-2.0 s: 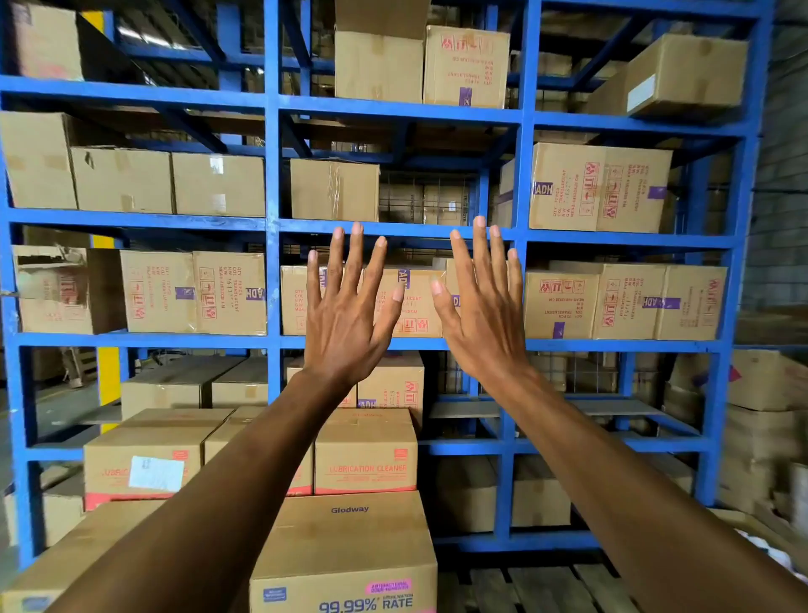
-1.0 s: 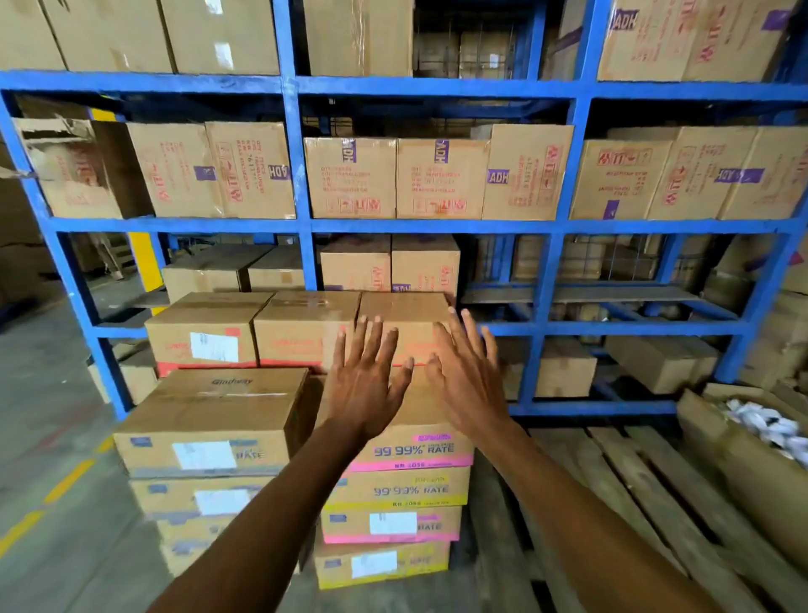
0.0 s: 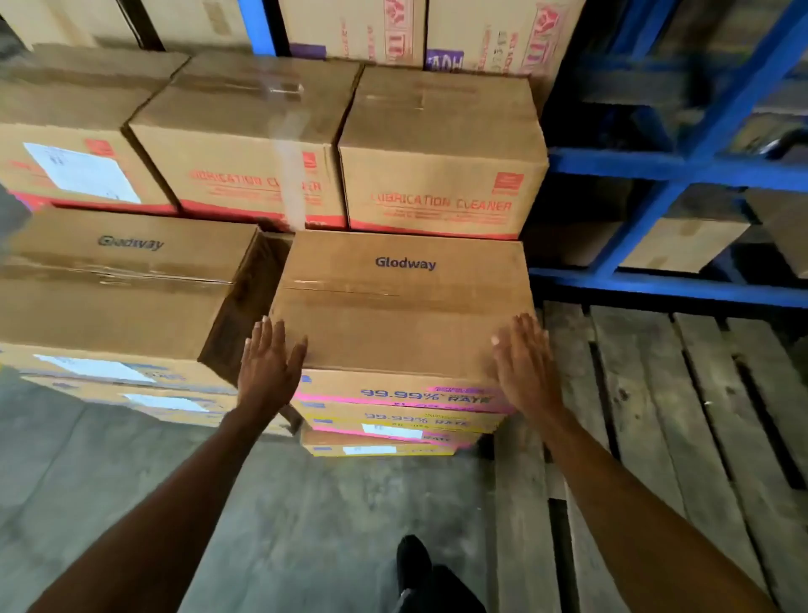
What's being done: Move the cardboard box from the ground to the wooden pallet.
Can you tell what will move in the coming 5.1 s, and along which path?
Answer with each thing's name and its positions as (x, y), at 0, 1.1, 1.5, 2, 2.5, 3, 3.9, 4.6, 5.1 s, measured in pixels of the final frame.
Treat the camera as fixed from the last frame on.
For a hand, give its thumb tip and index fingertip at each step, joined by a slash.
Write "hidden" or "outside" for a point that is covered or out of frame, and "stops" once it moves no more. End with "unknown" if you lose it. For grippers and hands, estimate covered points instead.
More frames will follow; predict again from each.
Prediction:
Glodway box with pink stripe: (401, 316) (406, 396) outside outside outside outside (722, 342) (708, 338) (718, 338)
left hand: (302, 339)/(274, 321) (259, 443)/(239, 427) outside unknown
right hand: (499, 336)/(515, 319) (583, 427)/(613, 398) outside unknown

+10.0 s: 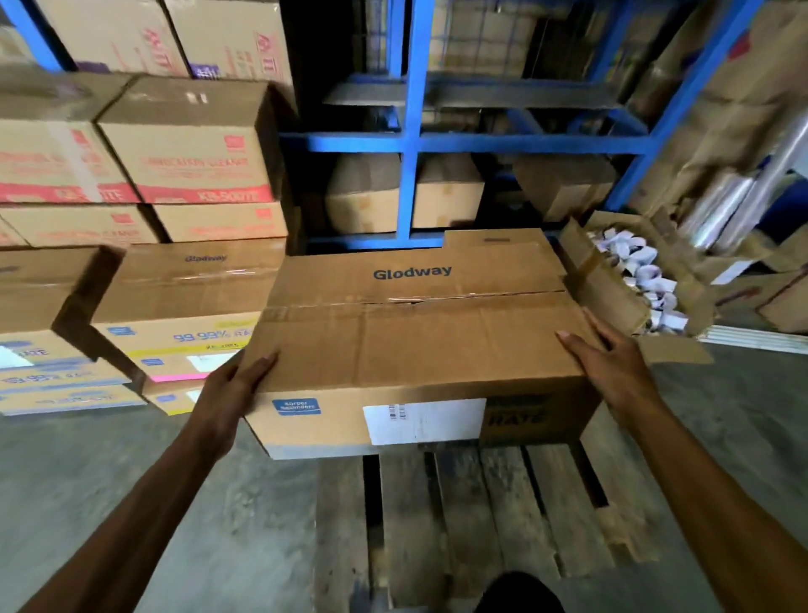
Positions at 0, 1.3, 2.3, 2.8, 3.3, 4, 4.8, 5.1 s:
Glodway box with blue-grey stripe and white label: (417, 348) (395, 245) (396, 258) stops
Glodway box with yellow stripe: (192, 297) (192, 297) (192, 297) (192, 297) (192, 297) (192, 297) (194, 288) (168, 308)
left hand: (275, 351)/(281, 344) (349, 247)/(347, 242) (365, 273)/(347, 267) (352, 284)/(334, 281) (171, 384)/(143, 382) (117, 310)/(101, 321) (122, 306)/(113, 299) (69, 328)/(62, 317)
right hand: (563, 322)/(585, 297) (443, 242)/(454, 242) (434, 265)/(442, 256) (369, 280)/(372, 268) (241, 339)/(258, 316) (234, 289)/(259, 281) (252, 287)/(278, 285) (249, 303)/(270, 294)

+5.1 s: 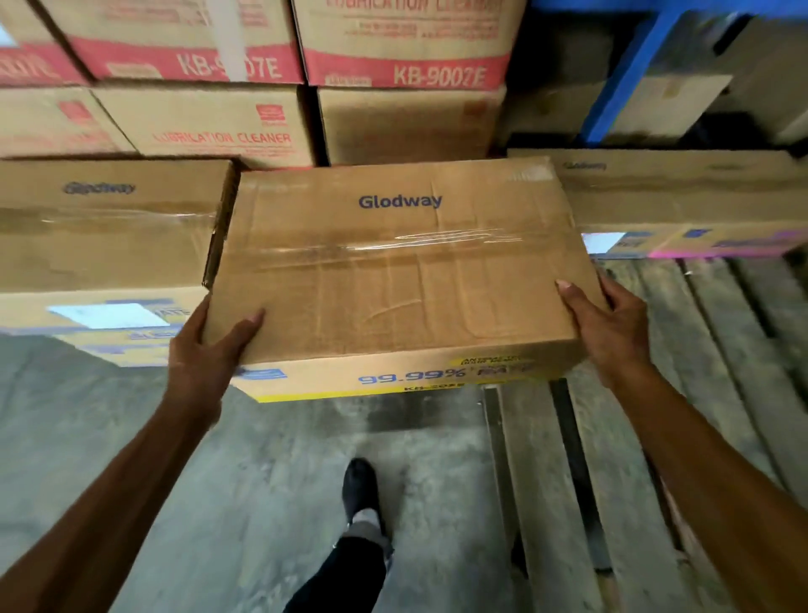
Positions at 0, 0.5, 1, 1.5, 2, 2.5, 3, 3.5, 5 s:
Glodway box with yellow stripe: (404, 278) (733, 544) outside outside outside outside (760, 173) (737, 164) (702, 170)

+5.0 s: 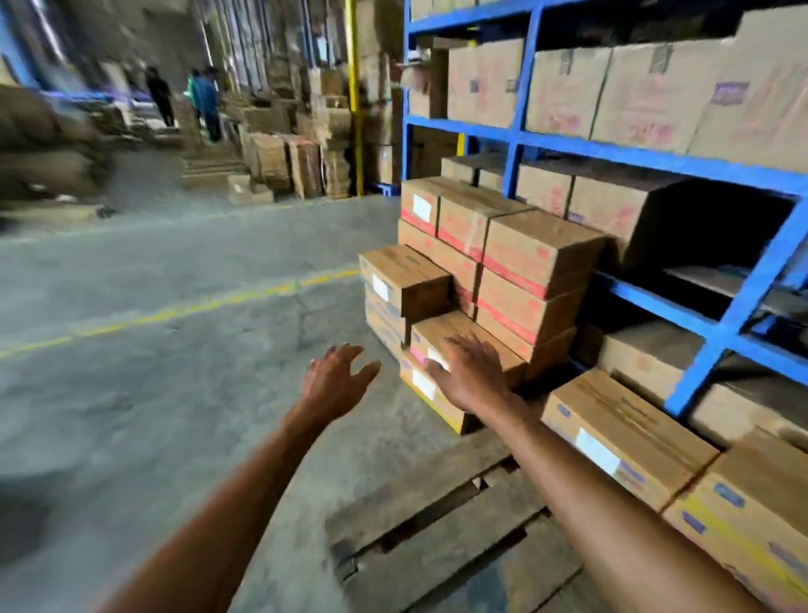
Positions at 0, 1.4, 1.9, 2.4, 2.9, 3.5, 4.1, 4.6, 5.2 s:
Glodway box with blue-grey stripe and white label: (404, 281) (404, 281) (404, 281) (406, 289) (393, 287) (334, 243) (296, 291) (351, 378) (506, 377)
left hand: (377, 360)/(362, 344) (289, 232)/(295, 232) (334, 231)/(336, 233) (361, 252)/(364, 250) (352, 247)/(357, 246) (265, 199)/(271, 197) (228, 228)/(236, 226) (275, 291)/(288, 291) (427, 291)/(434, 291)
right hand: (427, 359)/(440, 345) (313, 241)/(326, 247) (361, 246)/(371, 260) (400, 277)/(408, 282) (390, 275)/(399, 278) (312, 217)/(327, 217) (231, 262)/(252, 267) (296, 375)/(328, 390) (555, 377)/(590, 385)

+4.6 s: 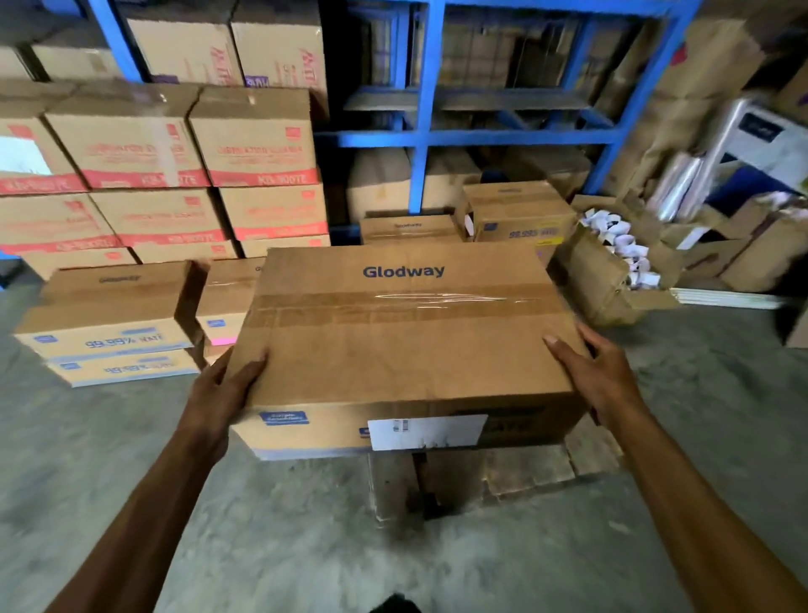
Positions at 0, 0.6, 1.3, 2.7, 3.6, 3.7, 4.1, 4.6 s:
Glodway box with blue-grey stripe and white label: (407, 348) (450, 235) (418, 210) (348, 231) stops
Glodway box with pink stripe and white label: (227, 301) (227, 301) (227, 301) (227, 301) (288, 296) (285, 298) (285, 301) (319, 295)
left hand: (264, 355)/(260, 343) (383, 208)/(373, 207) (383, 192)/(374, 189) (386, 211)/(375, 216) (231, 296)/(210, 293) (228, 300)/(206, 298) (230, 303)/(218, 306) (263, 277)/(250, 277)
right hand: (548, 336)/(569, 315) (550, 194)/(556, 186) (469, 187)/(475, 186) (427, 212)/(431, 218) (317, 286)/(330, 286) (318, 286)/(330, 288) (327, 285)/(335, 283) (374, 268)/(381, 268)

